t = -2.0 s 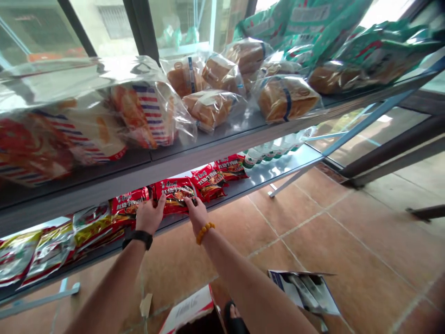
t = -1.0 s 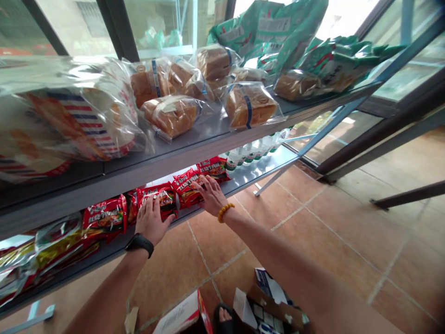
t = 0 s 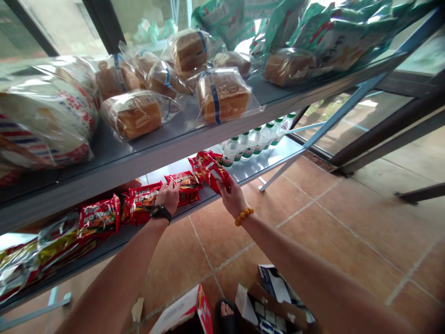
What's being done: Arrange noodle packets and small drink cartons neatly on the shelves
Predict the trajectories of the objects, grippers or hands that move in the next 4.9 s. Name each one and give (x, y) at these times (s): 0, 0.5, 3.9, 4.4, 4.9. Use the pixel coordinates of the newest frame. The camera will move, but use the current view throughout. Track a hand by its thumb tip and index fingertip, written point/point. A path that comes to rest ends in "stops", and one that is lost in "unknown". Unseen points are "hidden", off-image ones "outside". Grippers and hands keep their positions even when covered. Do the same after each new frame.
red noodle packet: (214, 173) (208, 165) (171, 227) (183, 187) (200, 179)
left hand: (176, 191)/(178, 184) (176, 210)/(175, 203) (178, 243)/(156, 223) (187, 199)/(170, 186) (203, 191)/(187, 175)
right hand: (218, 181)/(217, 178) (186, 195)/(181, 183) (212, 176)/(221, 181) (217, 184)/(218, 188) unknown

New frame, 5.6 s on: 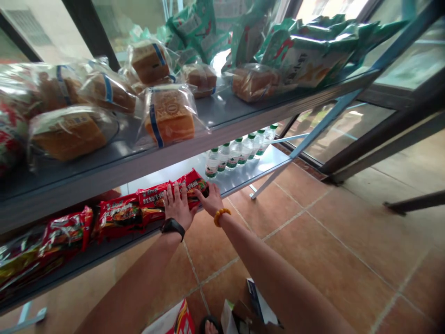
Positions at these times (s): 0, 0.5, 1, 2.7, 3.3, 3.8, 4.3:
left hand: (196, 207)/(184, 184) (134, 219)/(101, 212) (94, 242)/(94, 240) outside outside unknown
right hand: (198, 190)/(208, 181) (195, 187)/(202, 189) (189, 188)/(201, 174) (26, 266)/(16, 251) (20, 331)/(22, 307) outside outside

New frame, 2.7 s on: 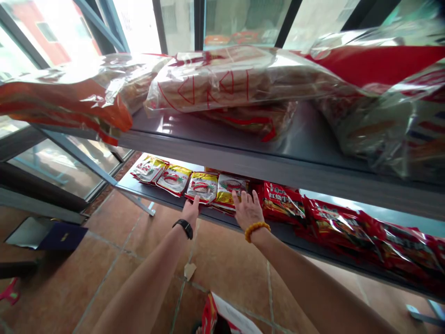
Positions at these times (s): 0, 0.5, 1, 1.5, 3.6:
left hand: (195, 196)/(195, 197) (173, 191)/(176, 195) unknown
right hand: (237, 209)/(234, 192) (260, 271)/(261, 252) outside outside outside

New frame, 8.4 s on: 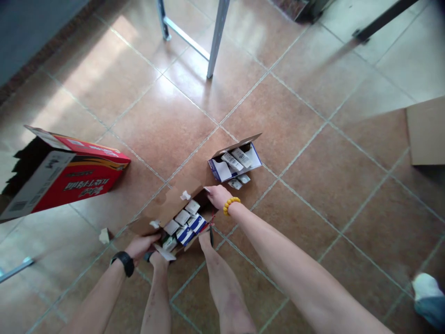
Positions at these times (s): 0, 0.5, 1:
open box of drink cartons with green-printed lid: (182, 223) (140, 276) outside
right hand: (207, 194)/(206, 197) (176, 227)/(179, 197) outside

